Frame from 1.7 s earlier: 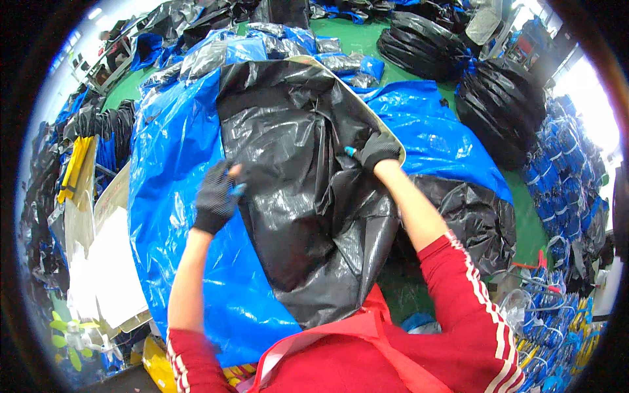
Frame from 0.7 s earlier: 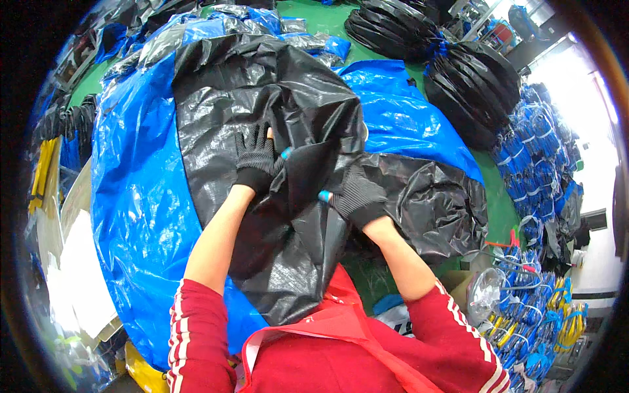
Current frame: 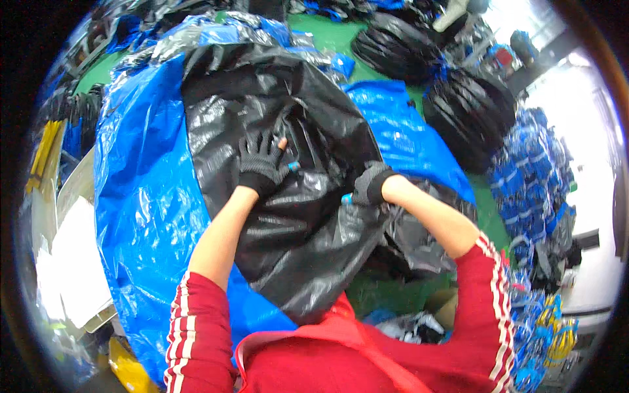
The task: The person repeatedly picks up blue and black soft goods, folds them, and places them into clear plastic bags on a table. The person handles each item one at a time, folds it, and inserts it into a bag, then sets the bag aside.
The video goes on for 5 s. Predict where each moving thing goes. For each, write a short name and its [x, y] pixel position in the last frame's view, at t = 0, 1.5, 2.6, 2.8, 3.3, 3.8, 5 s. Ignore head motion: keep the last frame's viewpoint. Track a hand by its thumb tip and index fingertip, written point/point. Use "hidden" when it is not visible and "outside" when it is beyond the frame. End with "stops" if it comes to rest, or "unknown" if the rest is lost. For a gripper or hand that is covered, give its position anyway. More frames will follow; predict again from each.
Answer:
blue and black tarpaulin bag: [231, 192] [213, 172] [222, 176] [223, 175] [227, 197] [236, 199] [256, 185]
left hand: [293, 166]/[283, 137] [83, 221]/[78, 229] [194, 154]/[190, 132] [218, 190]/[216, 165] [227, 235]/[216, 211] [209, 275]/[195, 235] [318, 186]/[323, 152]
right hand: [337, 199]/[335, 175] [355, 102]/[372, 89] [295, 198]/[272, 179] [292, 191]/[269, 176] [334, 231]/[315, 229] [281, 196]/[277, 163] [368, 95]/[366, 84]

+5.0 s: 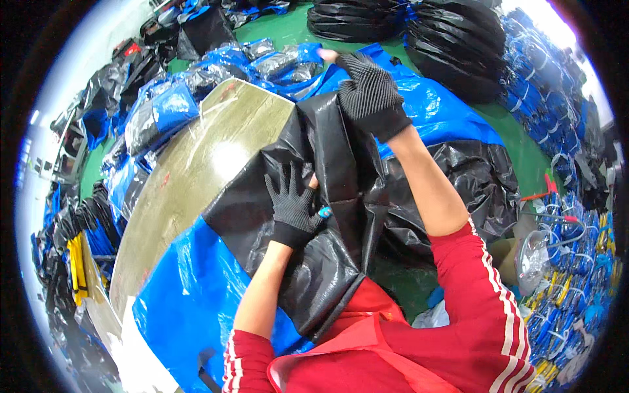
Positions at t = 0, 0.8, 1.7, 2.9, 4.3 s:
blue and black tarpaulin bag: [260, 246] [255, 272] [250, 274] [252, 264] [221, 272]
left hand: [327, 209]/[315, 174] [310, 224]/[314, 197] [211, 376]/[205, 367] [258, 279]/[232, 252] [288, 220]/[289, 202]
right hand: [325, 102]/[317, 90] [339, 225]/[342, 213] [290, 171]/[299, 159] [264, 217]/[245, 191] [267, 251]/[251, 223]

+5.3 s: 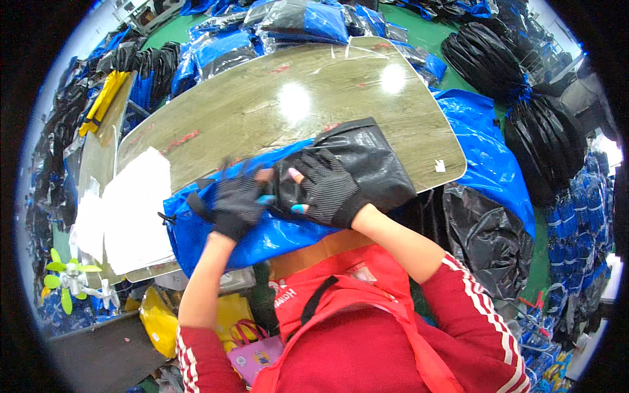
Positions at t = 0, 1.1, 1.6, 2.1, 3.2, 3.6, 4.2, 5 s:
blue and black tarpaulin bag: [290, 196] [297, 188] [329, 171] [339, 169] [350, 193] [335, 168] [342, 166] [343, 195]
clear plastic bag: hidden hidden hidden hidden hidden hidden [177, 190] [223, 191]
left hand: [257, 200]/[253, 175] [205, 188]/[217, 170] [362, 159]/[351, 136] [349, 143]/[344, 116] [289, 164]/[302, 152] [285, 209]/[279, 200] [202, 201]/[199, 201] [252, 204]/[247, 200]
right hand: [297, 207]/[292, 167] [282, 232]/[274, 217] [311, 216]/[300, 213] [368, 167]/[372, 137] [396, 197]/[397, 169] [378, 177]/[367, 169] [389, 173]/[380, 170] [389, 179]/[380, 176]

